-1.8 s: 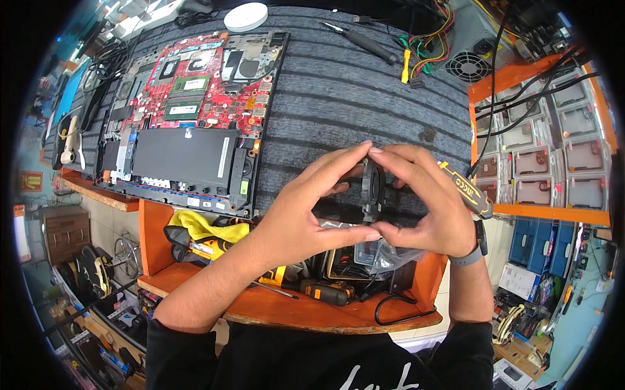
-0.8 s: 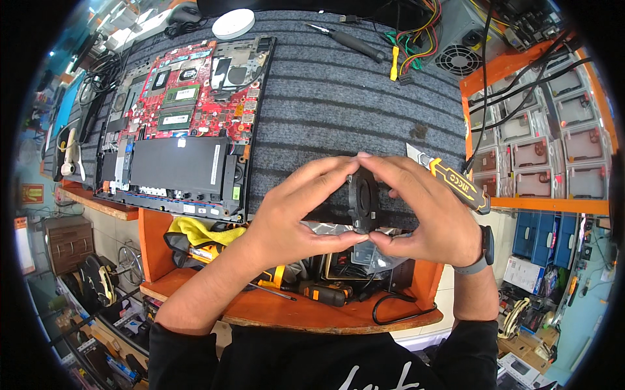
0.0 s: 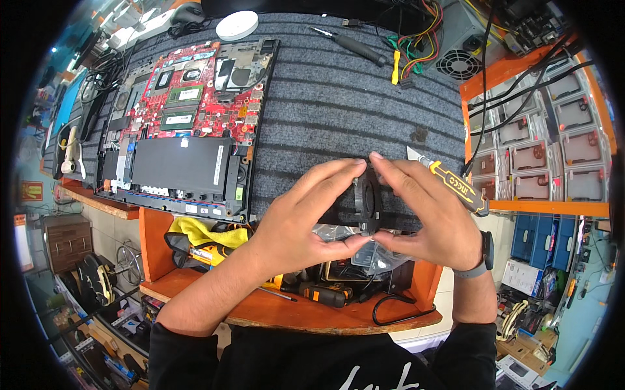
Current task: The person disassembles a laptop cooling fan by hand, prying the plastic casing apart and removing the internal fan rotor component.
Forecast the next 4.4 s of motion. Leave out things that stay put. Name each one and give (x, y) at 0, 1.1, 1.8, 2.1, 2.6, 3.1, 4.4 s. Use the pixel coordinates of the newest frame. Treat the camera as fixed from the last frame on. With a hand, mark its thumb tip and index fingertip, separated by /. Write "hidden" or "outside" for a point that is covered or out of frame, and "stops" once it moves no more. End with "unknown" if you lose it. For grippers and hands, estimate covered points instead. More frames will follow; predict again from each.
laptop cooling fan with black flap: (363, 200) (365, 207) (366, 208) (362, 211) (357, 212) (358, 211) (346, 202)
black ring-shaped fan cover plate: (369, 200) (371, 208) (376, 211) (374, 213) (371, 216) (374, 214) (402, 121)
left hand: (358, 236)/(365, 163) (353, 243)/(365, 172) (363, 247)/(368, 169) (361, 242)/(366, 166) (343, 210)/(363, 175) (337, 215)/(360, 174) (321, 189)/(352, 156)
right hand: (383, 237)/(376, 155) (385, 241)/(388, 169) (392, 233)/(378, 171) (389, 234)/(378, 172) (388, 246)/(384, 170) (388, 245)/(388, 165) (392, 198)/(399, 181)

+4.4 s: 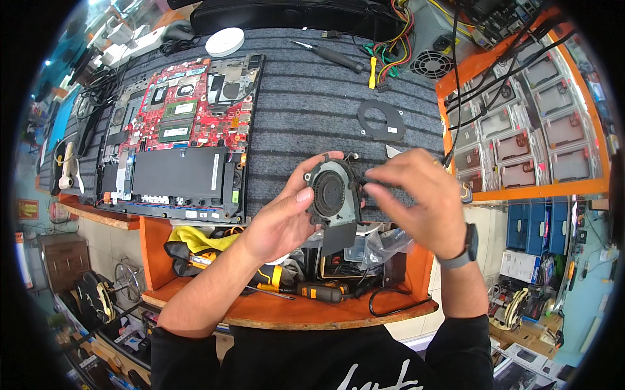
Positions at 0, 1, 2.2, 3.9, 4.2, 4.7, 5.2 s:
laptop cooling fan with black flap: (333, 197) (342, 200) (326, 194) (324, 201) (327, 202) (331, 210) (332, 213)
left hand: (309, 185)/(337, 156) (331, 209)/(335, 152) (296, 181)/(320, 149) (300, 175)/(337, 156) (306, 182)/(339, 159) (316, 200)/(341, 165) (317, 204)/(345, 172)
right hand: (375, 191)/(380, 174) (378, 181)/(382, 173) (504, 242)/(506, 243) (336, 228)/(345, 187) (342, 232)/(352, 187) (340, 233)/(350, 185) (341, 234)/(351, 192)

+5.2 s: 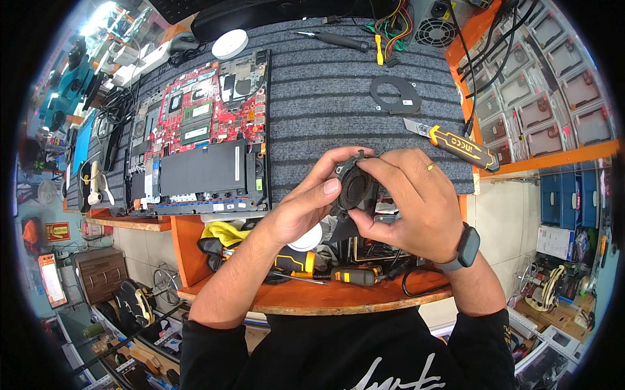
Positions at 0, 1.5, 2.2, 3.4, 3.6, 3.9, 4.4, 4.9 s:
laptop cooling fan with black flap: (353, 190) (356, 194) (408, 212) (364, 208) (365, 207) (379, 206) (358, 180) (358, 183)
left hand: (335, 181)/(363, 149) (332, 177)/(362, 152) (356, 209)/(363, 161) (368, 241)/(370, 154) (367, 237)/(369, 154) (351, 193)/(352, 159) (337, 182)/(335, 159) (342, 187)/(335, 168)
right hand: (365, 211)/(368, 165) (367, 214)/(372, 165) (417, 185)/(370, 174) (371, 224)/(375, 174) (373, 223)/(374, 173) (395, 200)/(370, 167) (374, 182)/(384, 160) (374, 185)/(390, 166)

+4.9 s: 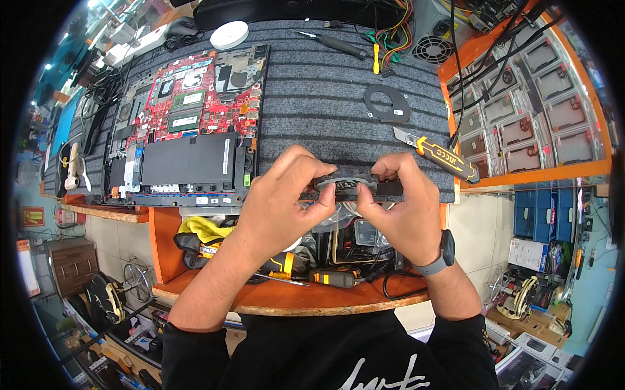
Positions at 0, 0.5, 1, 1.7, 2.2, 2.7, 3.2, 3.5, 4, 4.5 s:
laptop cooling fan with black flap: (348, 185) (348, 188) (350, 189) (349, 186) (342, 148) (358, 171) (352, 180) (349, 188) stops
left hand: (332, 188)/(327, 169) (331, 192)/(325, 174) (327, 193)/(321, 178) (328, 193)/(323, 174) (310, 164)/(295, 143) (335, 187)/(320, 162) (327, 191)/(319, 175) (326, 196)/(311, 185) (326, 195)/(310, 183) (328, 193)/(311, 180)
right hand: (362, 188)/(380, 171) (361, 192)/(380, 175) (362, 194)/(381, 178) (364, 192)/(380, 174) (370, 177)/(384, 138) (358, 185)/(375, 157) (362, 188)/(374, 161) (361, 194)/(372, 176) (359, 193)/(370, 173) (359, 193)/(368, 170)

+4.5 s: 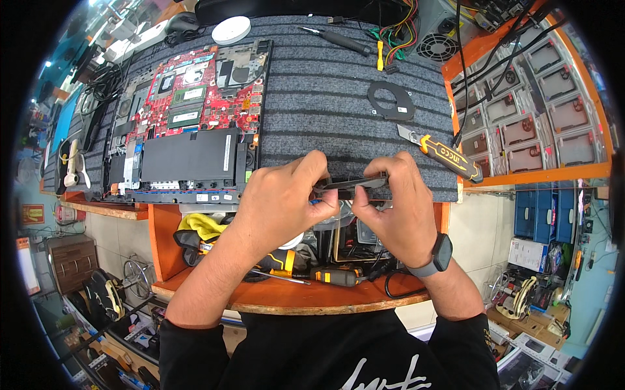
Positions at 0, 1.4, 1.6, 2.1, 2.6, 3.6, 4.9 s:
left hand: (330, 191)/(313, 177) (329, 189)/(323, 163) (329, 188)/(320, 166) (329, 187)/(315, 172) (332, 190)/(317, 175) (335, 189)/(320, 172) (336, 190)/(324, 173)
right hand: (362, 191)/(371, 167) (363, 187)/(366, 160) (364, 186)/(370, 160) (365, 185)/(377, 165) (362, 189)/(379, 173) (361, 190)/(380, 175) (361, 193)/(381, 179)

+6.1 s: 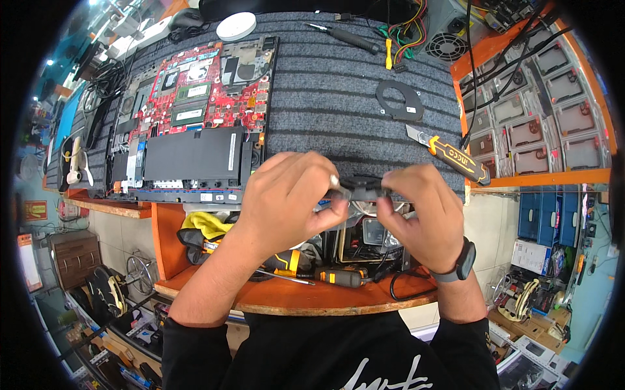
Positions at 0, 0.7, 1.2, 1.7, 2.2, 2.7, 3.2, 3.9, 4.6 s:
laptop cooling fan with black flap: (356, 189) (360, 183) (338, 180) (343, 182) (340, 182) (346, 186) (343, 180) (348, 172) (347, 166)
left hand: (341, 199)/(328, 182) (315, 180)/(319, 146) (332, 222)/(360, 145) (345, 235)/(360, 148) (343, 232)/(360, 146) (351, 236)/(363, 157) (334, 204)/(356, 157) (351, 190)/(350, 170) (331, 165)/(341, 161)
right hand: (381, 198)/(390, 182) (400, 217)/(402, 205) (374, 239)/(378, 201) (379, 215)/(383, 204) (382, 218)/(383, 196) (364, 228)/(366, 176) (362, 210)/(382, 144) (373, 190)/(381, 180) (390, 176)/(375, 178)

